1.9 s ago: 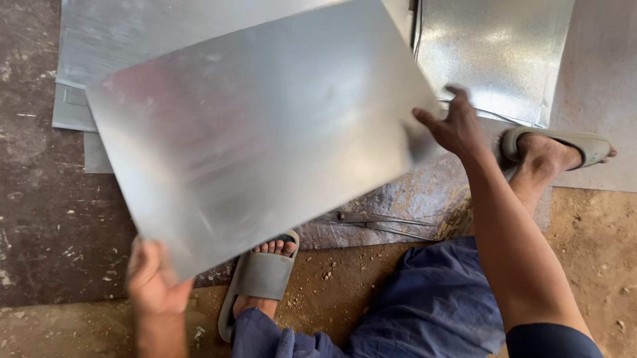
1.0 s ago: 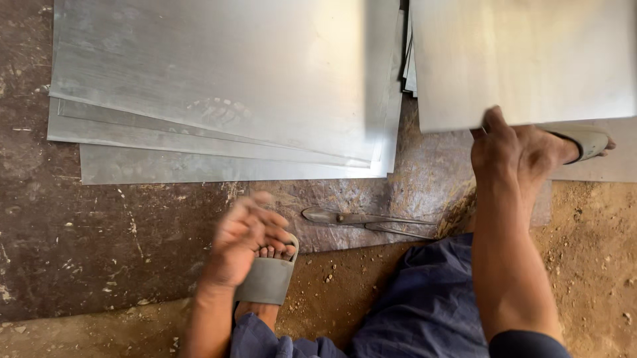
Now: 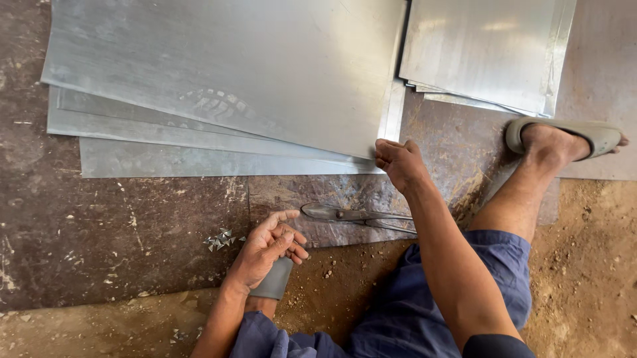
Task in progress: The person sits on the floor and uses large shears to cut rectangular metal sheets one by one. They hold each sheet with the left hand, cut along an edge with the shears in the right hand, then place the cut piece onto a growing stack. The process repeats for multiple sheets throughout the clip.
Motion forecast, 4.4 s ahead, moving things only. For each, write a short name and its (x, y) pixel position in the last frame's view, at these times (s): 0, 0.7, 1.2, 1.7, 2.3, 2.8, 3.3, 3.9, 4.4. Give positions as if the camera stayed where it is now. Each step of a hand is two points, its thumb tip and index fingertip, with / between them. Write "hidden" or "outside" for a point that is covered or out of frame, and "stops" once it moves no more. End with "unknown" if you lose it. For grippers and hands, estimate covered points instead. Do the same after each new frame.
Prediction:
large metal shears: (362, 216) (362, 216) (361, 232) (339, 231) (312, 220) (354, 225) (347, 230) (347, 230) (363, 224)
rectangular metal sheet: (227, 60) (312, 74) (320, 87) (337, 71) (343, 76) (350, 76) (347, 80) (355, 25) (331, 85)
left hand: (291, 232)/(298, 214) (216, 195)/(208, 184) (240, 194)/(240, 193) (251, 198)/(249, 192) (250, 199)/(232, 191) (218, 216)/(205, 212) (278, 193)/(281, 189) (265, 163)/(260, 165) (244, 197)/(245, 194)
right hand: (374, 137)/(374, 141) (415, 212)/(424, 203) (403, 259)/(407, 256) (381, 253)/(384, 249) (350, 240)/(377, 252) (394, 224)/(400, 221) (351, 161)/(352, 154) (442, 99)/(457, 69) (397, 243)/(405, 241)

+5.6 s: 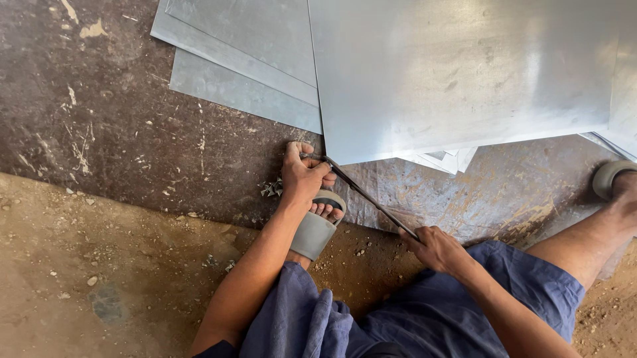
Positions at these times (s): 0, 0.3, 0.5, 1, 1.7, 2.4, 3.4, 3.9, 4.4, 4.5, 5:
large metal shears: (374, 202) (378, 203) (408, 219) (446, 225) (446, 225) (446, 225) (446, 225) (446, 225) (412, 224) (413, 229) (365, 202)
rectangular metal sheet: (463, 60) (464, 58) (464, 58) (460, 51) (350, 125) outside outside stops
rectangular metal sheet: (244, 30) (244, 30) (244, 30) (244, 30) (244, 30) (244, 30) (334, 5) (458, 16) (445, 24) (449, 31) (449, 57)
left hand: (325, 163)/(310, 149) (320, 164)/(305, 150) (290, 177)/(277, 165) (344, 139)/(332, 123) (191, 180)/(193, 181) (326, 175)/(335, 160) (309, 154)/(313, 142) (275, 131)/(275, 124) (289, 109)/(281, 99) (298, 128)/(295, 119) (304, 158)/(300, 144)
right hand: (402, 231)/(421, 252) (406, 235)/(428, 255) (436, 245)/(451, 245) (459, 214)/(459, 207) (497, 166)/(504, 183) outside (426, 155)/(425, 171) (537, 192)/(547, 188) (437, 258)/(442, 259) (430, 261)/(432, 262) (389, 234)/(397, 244)

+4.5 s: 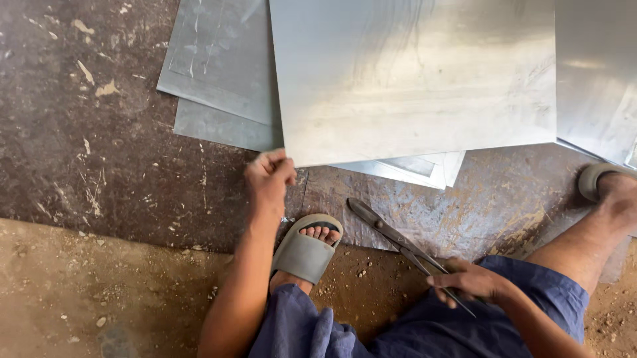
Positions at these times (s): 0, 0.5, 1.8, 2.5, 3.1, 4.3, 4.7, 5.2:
large metal shears: (406, 247) (357, 224) (401, 228) (401, 228) (405, 232) (354, 222) (356, 225) (404, 239)
rectangular metal sheet: (416, 68) (420, 88) (418, 85) (502, 114) (406, 77) (407, 85) (406, 87) (400, 84)
left hand: (292, 160)/(289, 153) (300, 187)/(295, 175) (307, 165)/(301, 162) (335, 162)/(333, 156) (302, 187)/(301, 182) (299, 190)/(289, 181) (295, 195)/(282, 185) (303, 177)/(288, 165)
right hand: (432, 279)/(434, 280) (388, 254)/(397, 264) (383, 213)/(407, 227) (547, 123)/(552, 102) (436, 260)/(445, 252) (382, 247)/(402, 265) (389, 259)/(415, 274) (435, 239)/(436, 238)

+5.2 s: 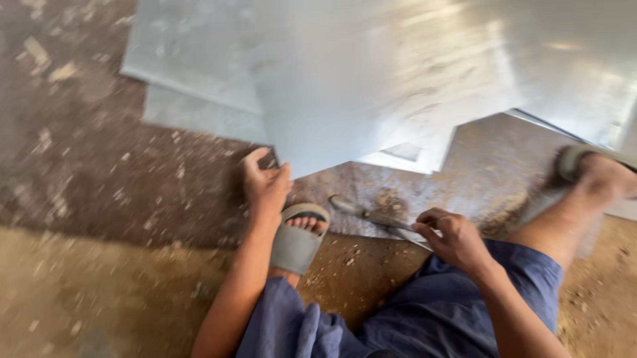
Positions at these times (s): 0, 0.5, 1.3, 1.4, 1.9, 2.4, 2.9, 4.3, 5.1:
large metal shears: (386, 221) (386, 221) (386, 221) (386, 221) (386, 221) (386, 221) (386, 221) (351, 213) (372, 221)
rectangular metal sheet: (383, 65) (329, 99) outside (632, 75) outside (571, 76) stops
rectangular metal sheet: (189, 45) (189, 45) (189, 45) (189, 45) (189, 45) (299, 28) (395, 54) (406, 71) (407, 75)
left hand: (285, 165)/(269, 152) (206, 192)/(213, 182) (302, 181)/(310, 161) (327, 200)/(334, 186) (334, 231)/(340, 214) (331, 226)/(337, 211) (310, 205)/(314, 193) (291, 181)/(284, 170) (265, 196)/(253, 188)
right hand: (420, 224)/(421, 222) (491, 131)/(506, 127) (599, 178)/(598, 203) (562, 144)/(569, 147) (607, 75)/(610, 82) (411, 136)/(412, 150) (532, 147)/(524, 155) (383, 243)/(390, 252) (406, 252)/(425, 257)

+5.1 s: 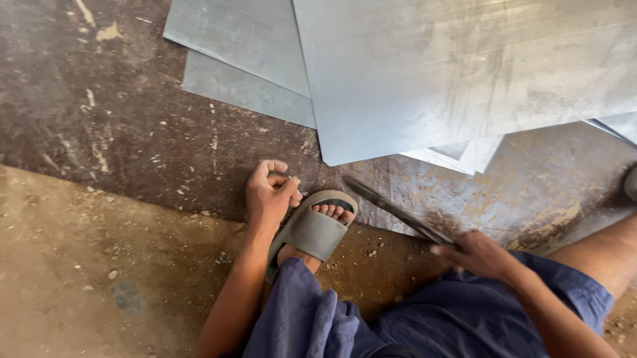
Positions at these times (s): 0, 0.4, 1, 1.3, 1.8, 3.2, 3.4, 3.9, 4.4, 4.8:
large metal shears: (403, 215) (412, 217) (412, 217) (412, 217) (412, 217) (381, 195) (380, 195) (405, 214) (438, 223) (504, 233)
rectangular metal sheet: (468, 60) (466, 46) (461, 53) (500, 80) outside (462, 45) (463, 46) (463, 47) (450, 30) (443, 48)
left hand: (296, 176)/(284, 166) (323, 146)/(309, 130) (357, 159)/(356, 156) (336, 124)/(331, 85) (330, 114)/(324, 115) (330, 159)/(317, 145) (329, 160)/(315, 147) (302, 173)/(288, 161) (333, 141)/(313, 124) (325, 150)/(325, 141)
right hand: (433, 250)/(452, 258) (418, 200)/(436, 209) (418, 162)/(423, 159) (519, 188)/(506, 167) (439, 120)/(456, 89) (409, 226)/(417, 237) (410, 225)/(429, 243) (435, 244)/(461, 259) (454, 232)/(454, 229) (538, 156)/(559, 141)

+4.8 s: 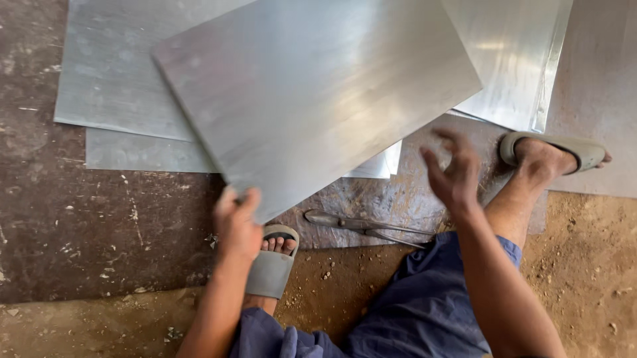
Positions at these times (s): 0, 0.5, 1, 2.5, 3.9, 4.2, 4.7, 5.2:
large metal shears: (366, 226) (366, 226) (366, 226) (366, 226) (320, 228) (313, 224) (350, 231) (348, 227)
rectangular metal sheet: (318, 85) (262, 167) (532, 83) (480, 75) stops
rectangular metal sheet: (114, 65) (114, 65) (114, 65) (329, 80) (346, 85) (346, 86) (350, 88) (341, 78)
left hand: (248, 192)/(247, 183) (97, 269)/(109, 254) (174, 199)/(188, 162) (293, 245)/(300, 226) (256, 202)/(254, 195) (255, 202)/(239, 193) (225, 228)/(210, 220) (256, 181)/(253, 177)
right hand: (426, 152)/(436, 137) (404, 159)/(410, 172) (549, 150)/(544, 182) (469, 142)/(479, 148) (360, 252)/(368, 260) (349, 245)/(368, 257) (384, 252)/(403, 256) (336, 199)/(361, 210)

